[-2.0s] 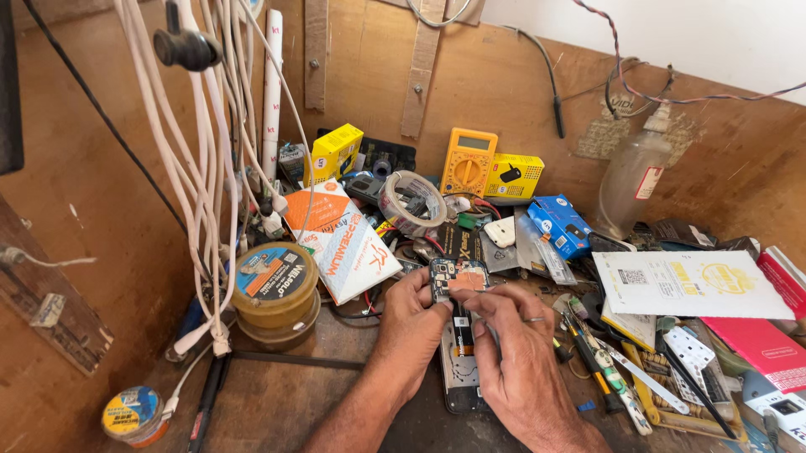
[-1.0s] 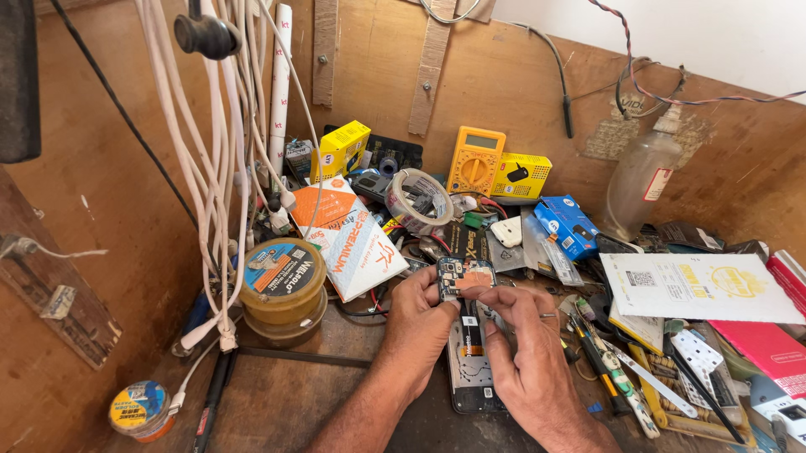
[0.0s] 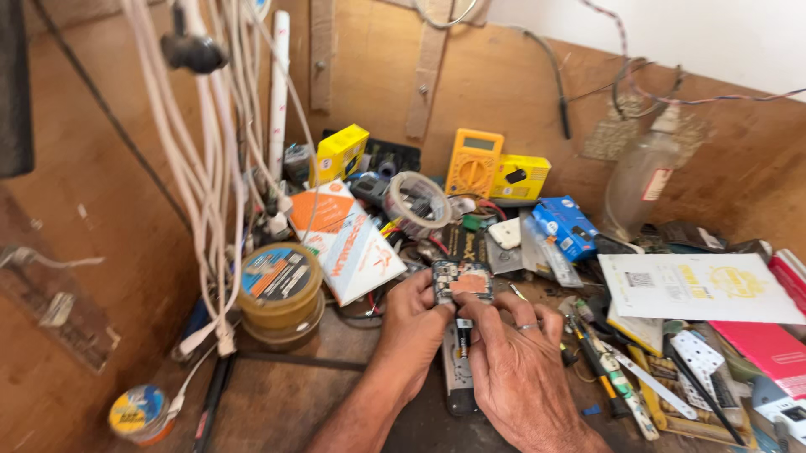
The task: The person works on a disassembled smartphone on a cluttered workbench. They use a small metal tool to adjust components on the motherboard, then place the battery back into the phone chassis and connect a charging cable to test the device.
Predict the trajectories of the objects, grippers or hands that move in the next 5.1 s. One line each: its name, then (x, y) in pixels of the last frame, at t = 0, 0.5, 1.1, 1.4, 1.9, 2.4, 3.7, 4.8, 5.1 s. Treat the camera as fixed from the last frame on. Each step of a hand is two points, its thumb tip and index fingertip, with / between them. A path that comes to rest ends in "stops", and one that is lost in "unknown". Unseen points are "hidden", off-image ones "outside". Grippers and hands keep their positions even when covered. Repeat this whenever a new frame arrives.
opened smartphone chassis: (460, 352) (470, 348) (468, 350) (462, 353) (477, 345) (476, 350) (478, 355) stops
left hand: (459, 303)/(468, 275) (454, 306)/(462, 274) (455, 305)/(463, 275) (457, 305)/(463, 275) (463, 316)/(464, 275) (472, 321)/(464, 280) (465, 297)/(466, 278) stops
right hand: (478, 340)/(467, 297) (501, 327)/(485, 299) (491, 333)/(479, 300) (488, 340)/(477, 300) (523, 328)/(518, 298) (517, 329)/(503, 304) (510, 312)/(509, 290) (499, 296)/(484, 269) (511, 299)/(498, 269)

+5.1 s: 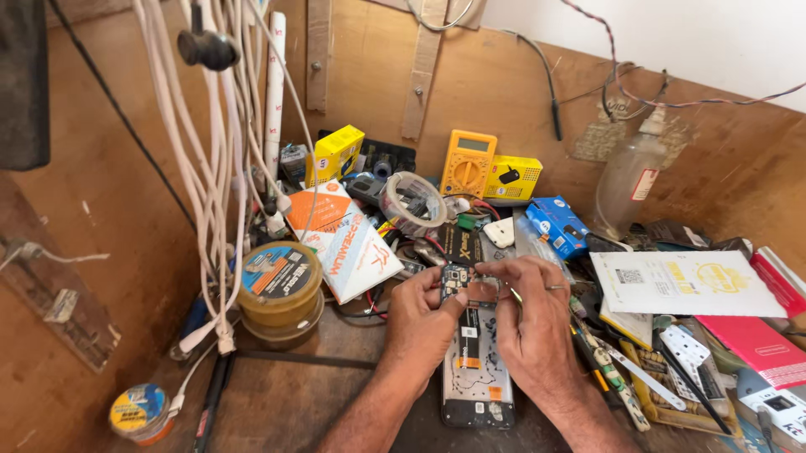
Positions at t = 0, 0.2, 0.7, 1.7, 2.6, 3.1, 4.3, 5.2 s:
opened smartphone chassis: (475, 355) (473, 354) (472, 348) (469, 341) stops
phone motherboard with copper shield: (466, 283) (464, 284) (466, 284) (458, 272) (449, 266) (450, 268) stops
left hand: (465, 296)/(471, 278) (464, 295)/(470, 278) (462, 293)/(465, 275) (449, 287)/(447, 269) (442, 282)/(437, 263) (442, 281)/(440, 267) stops
right hand: (508, 295)/(495, 266) (503, 302)/(482, 271) (538, 291)/(542, 273) (531, 295)/(532, 280) (519, 287)/(503, 317) (498, 309)/(488, 328) (504, 319)/(507, 288) (492, 313)/(494, 306)

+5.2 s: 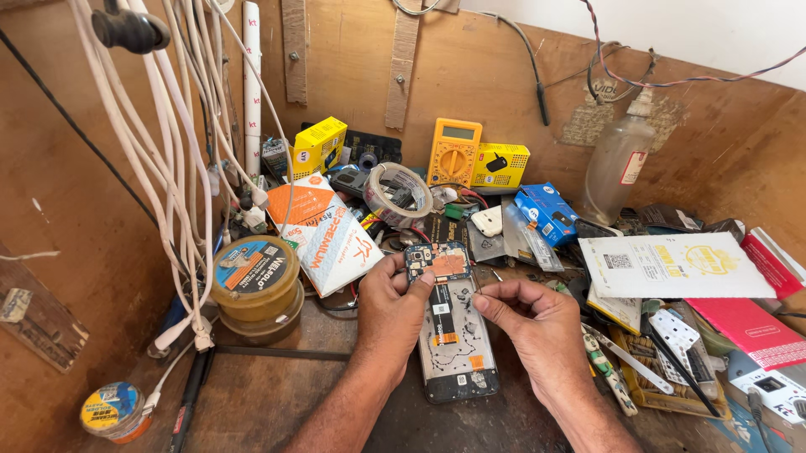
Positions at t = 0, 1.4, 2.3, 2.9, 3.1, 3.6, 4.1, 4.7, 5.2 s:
left hand: (429, 274)/(426, 259) (435, 276)/(433, 262) (441, 278)/(438, 263) (442, 278)/(441, 263) (442, 279)/(440, 263) (455, 272)/(439, 252) (448, 278)/(442, 258) (449, 284)/(445, 258) unknown
right hand: (478, 303)/(480, 295) (477, 289)/(479, 286) (483, 277)/(480, 273) (487, 270)/(482, 270) (487, 271)/(483, 272) (478, 274)/(475, 275) (477, 277)/(475, 275) (482, 275)/(477, 274) (496, 271)/(484, 271)

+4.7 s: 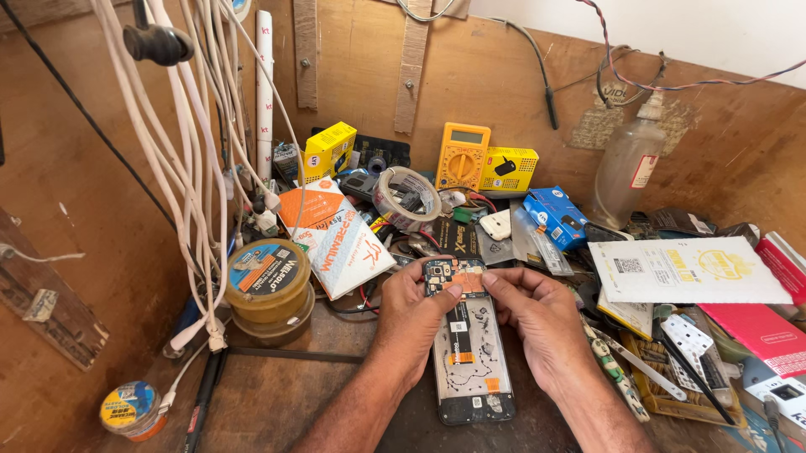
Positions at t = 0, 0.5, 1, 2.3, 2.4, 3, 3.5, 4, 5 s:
right hand: (491, 280)/(487, 279) (506, 276)/(493, 276) (499, 272)/(494, 277) (491, 271)/(490, 280) (498, 270)/(489, 275) (491, 272)/(488, 281) (486, 274)/(482, 284) (572, 261)/(566, 263) (515, 305)/(513, 303)

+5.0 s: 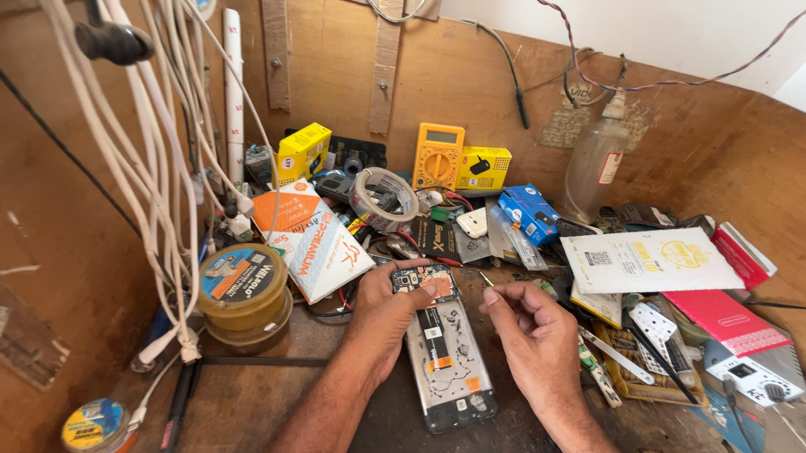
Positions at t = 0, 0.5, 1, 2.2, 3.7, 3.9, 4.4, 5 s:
opened smartphone chassis: (445, 345) (450, 342) (469, 328) (454, 336) stops
phone motherboard with copper shield: (423, 283) (422, 277) (448, 272) (435, 283) stops
white phone battery with yellow edges: (600, 303) (600, 303) (600, 303) (600, 303) (600, 303) (600, 303) (600, 303) (604, 282)
white charging cable: hidden hidden hidden hidden (423, 188) (398, 363) (390, 349) (373, 371)
white card with QR code and yellow print: (650, 260) (650, 260) (650, 260) (650, 260) (650, 260) (650, 260) (649, 256) (701, 244)
left hand: (432, 293)/(430, 268) (430, 283)/(424, 257) (433, 259)/(409, 227) unknown
right hand: (492, 299)/(490, 298) (468, 319)/(468, 283) (487, 311)/(487, 276) (513, 375)/(480, 371) (499, 327)/(486, 329) (506, 324)/(496, 325) (640, 300)/(643, 255) (597, 273)/(648, 289)

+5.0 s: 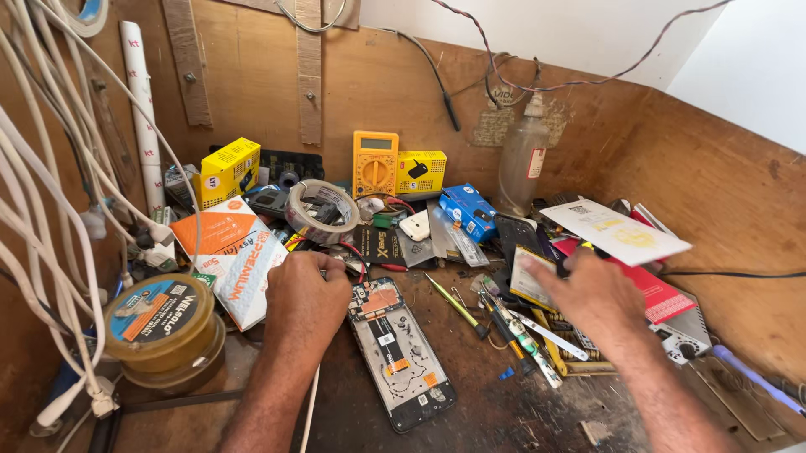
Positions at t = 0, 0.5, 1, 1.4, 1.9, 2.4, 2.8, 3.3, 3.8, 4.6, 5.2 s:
white phone battery with yellow edges: (534, 277) (532, 275) (535, 270) (502, 278) (452, 320) (420, 337) (412, 349) (412, 351) (407, 355) stops
white charging cable: (312, 400) (311, 406) (314, 396) (313, 394) (314, 403) (316, 409) (316, 411) (318, 410) (319, 410) (320, 412) (325, 416)
white card with QR code and yellow print: (615, 232) (590, 229) stops
left hand: (336, 269)/(338, 270) (361, 294)/(330, 289) (361, 293)/(355, 288) (363, 293)/(362, 292) (363, 293)/(363, 293) (364, 293)/(363, 291) (364, 293)/(362, 292) (365, 292)/(362, 291) (365, 292)/(362, 291) (384, 330)/(363, 289) (385, 330)/(360, 287)
right hand: (527, 269)/(575, 277) (512, 285)/(570, 267) (536, 265)/(549, 266) (521, 273)/(517, 273) (467, 309)/(463, 306) (436, 321)/(432, 308) (432, 330)/(429, 323) (428, 336)/(429, 330) (417, 342)/(429, 334) (414, 338)/(422, 299) (422, 344)/(414, 313)

